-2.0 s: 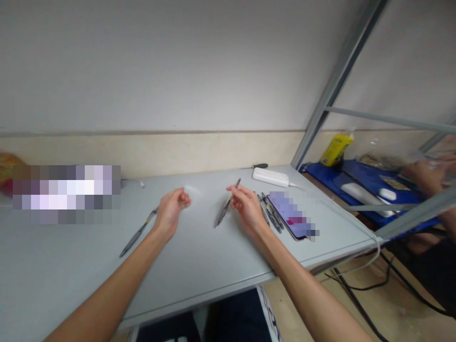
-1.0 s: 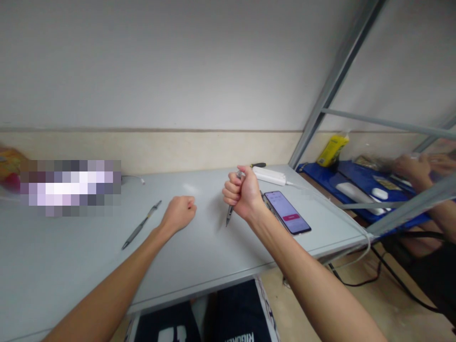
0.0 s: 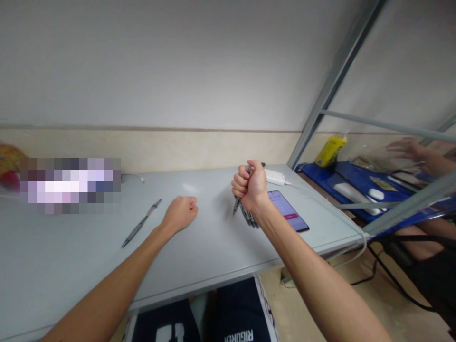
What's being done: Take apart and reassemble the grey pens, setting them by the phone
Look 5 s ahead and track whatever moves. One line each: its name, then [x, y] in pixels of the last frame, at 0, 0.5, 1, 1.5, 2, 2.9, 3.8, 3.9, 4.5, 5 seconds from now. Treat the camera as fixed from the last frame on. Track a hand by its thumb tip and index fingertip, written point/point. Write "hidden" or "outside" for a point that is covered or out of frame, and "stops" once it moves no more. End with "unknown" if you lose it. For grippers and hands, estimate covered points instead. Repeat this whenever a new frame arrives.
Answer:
grey click pen: [242, 190] [239, 190] [227, 204] hidden hidden [234, 210] stops
grey click pen: [141, 223] [141, 223] [141, 223] [141, 223] [151, 223] [216, 195] [219, 213] [215, 216] [212, 208] [211, 206]
left hand: [192, 207]/[189, 211] [194, 207]/[190, 211] [184, 200]/[179, 196] [168, 203]/[168, 195] [174, 203]/[184, 196] [208, 202]/[206, 197] [210, 212]/[213, 212] [207, 213]/[208, 216] [210, 211]/[210, 209] [209, 206]/[204, 216]
right hand: [248, 158]/[251, 176] [246, 160]/[240, 174] [219, 193]/[219, 196] [233, 197]/[238, 187] [223, 199]/[229, 188] [232, 188]/[235, 187] [212, 216]/[216, 224] [210, 218]/[214, 223] [216, 208]/[218, 211] [215, 207]/[217, 208]

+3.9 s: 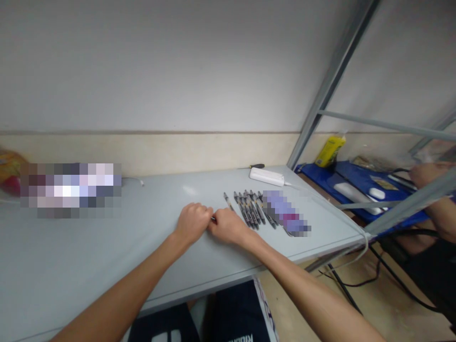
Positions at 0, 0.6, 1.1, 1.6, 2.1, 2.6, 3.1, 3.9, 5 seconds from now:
grey click pen: [213, 219] [210, 210] [208, 207] [212, 201] [215, 194] [215, 194] [210, 193] [199, 189] [197, 188]
left hand: [207, 215]/[208, 218] [210, 213]/[210, 212] [208, 208]/[204, 218] [206, 200]/[206, 201] [201, 195]/[202, 193] [201, 195]/[201, 195] [198, 190]/[196, 204] [189, 185]/[182, 203] [188, 185]/[182, 201]
right hand: [210, 220]/[214, 225] [216, 210]/[218, 213] [215, 209]/[217, 210] [217, 205]/[217, 208] [225, 197]/[231, 207] [229, 197]/[230, 199] [229, 195]/[228, 194] [238, 189]/[238, 186] [234, 191]/[235, 190]

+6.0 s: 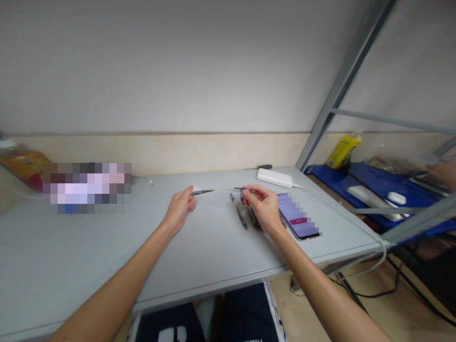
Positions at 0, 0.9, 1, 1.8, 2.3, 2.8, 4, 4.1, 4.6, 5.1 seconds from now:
grey click pen: [204, 192] [219, 199] [219, 199] [219, 199] [222, 200] [225, 204] [225, 215] [226, 216] [218, 222] [223, 222]
left hand: [195, 186]/[189, 202] [208, 194]/[206, 203] [208, 194]/[206, 200] [209, 196]/[204, 199] [213, 202]/[210, 201] [214, 202]/[213, 203] [222, 218]/[221, 219] [223, 219]/[221, 223] [213, 218]/[216, 213] [215, 220]/[219, 215]
right hand: [242, 191]/[242, 189] [238, 193]/[239, 212] [240, 192]/[239, 212] [237, 201]/[236, 191] [236, 200]/[235, 193] [237, 198]/[242, 217] [231, 215]/[233, 224] [230, 215]/[232, 223] [224, 220]/[224, 225] [224, 221]/[226, 223]

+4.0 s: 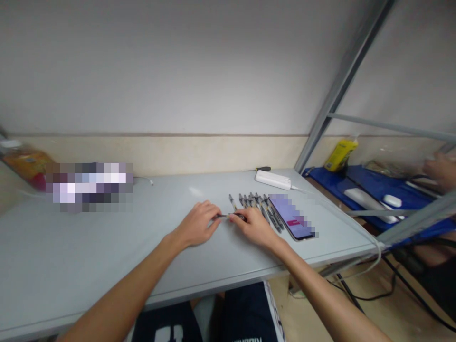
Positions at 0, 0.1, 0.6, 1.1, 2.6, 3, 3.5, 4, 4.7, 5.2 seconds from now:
grey click pen: [224, 216] [225, 217] [217, 222] [222, 222] [255, 202] [256, 203] [256, 202] [252, 207] [229, 214] [223, 215]
left hand: [221, 218]/[220, 219] [222, 220]/[220, 223] [212, 218]/[215, 213] [214, 220]/[218, 216] [211, 215]/[214, 218] stops
right hand: [230, 215]/[232, 224] [229, 216]/[230, 224] [223, 221]/[223, 225] [222, 221]/[225, 224] [262, 170]/[264, 188] [258, 173]/[264, 188] [261, 172]/[264, 189] [253, 177]/[258, 190] [225, 204]/[217, 194] [223, 209]/[223, 207]

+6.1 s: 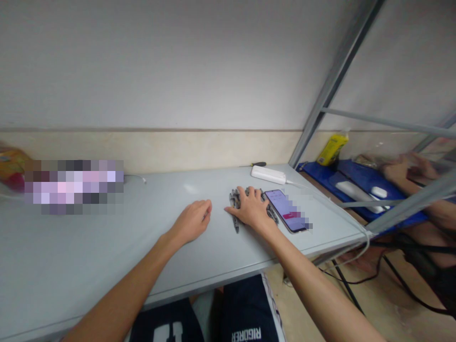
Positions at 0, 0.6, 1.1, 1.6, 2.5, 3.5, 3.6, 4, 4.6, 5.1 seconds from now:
bunch of grey pens: [256, 206] [252, 207] [249, 207] [244, 205] [236, 201] [235, 197] [233, 192] [226, 174] [225, 183] [220, 184]
left hand: [208, 213]/[210, 216] [208, 213]/[210, 216] [208, 213]/[210, 216] [208, 212]/[210, 216] [207, 213]/[210, 216] [208, 213]/[211, 216] [210, 213]/[211, 215] [228, 216]/[225, 192] [231, 208]/[232, 186] [232, 212]/[231, 191]
right hand: [226, 206]/[239, 189] [229, 203]/[244, 187] [230, 205]/[245, 184] [231, 204]/[240, 194] [238, 212]/[233, 192] [234, 204]/[232, 188] [230, 199]/[229, 182] [215, 184]/[222, 162] [213, 192]/[223, 169] [208, 197]/[210, 183]

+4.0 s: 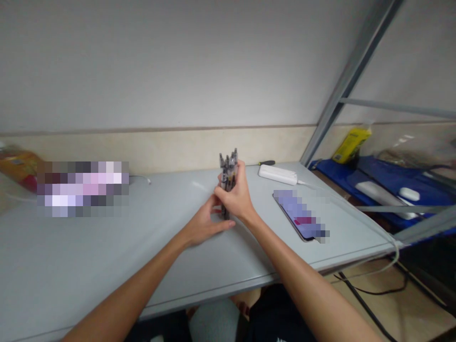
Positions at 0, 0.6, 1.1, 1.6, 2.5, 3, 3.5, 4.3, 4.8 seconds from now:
bunch of grey pens: [228, 181] [229, 189] [224, 190] [227, 191] [226, 192] [225, 195] [226, 193] [222, 194] [221, 194]
left hand: [233, 221]/[230, 194] [237, 212]/[238, 188] [238, 217]/[237, 193] [241, 215]/[240, 194] [233, 212]/[239, 196] [231, 213]/[238, 197] [230, 213]/[237, 193] [232, 212]/[231, 200] [229, 210]/[230, 192]
right hand: [219, 187]/[226, 163] [217, 195]/[227, 170] [212, 200]/[214, 185] [212, 204]/[213, 198] [208, 205]/[219, 185] [210, 202]/[215, 196] [209, 204]/[218, 181] [208, 206]/[209, 186] [200, 205]/[212, 176]

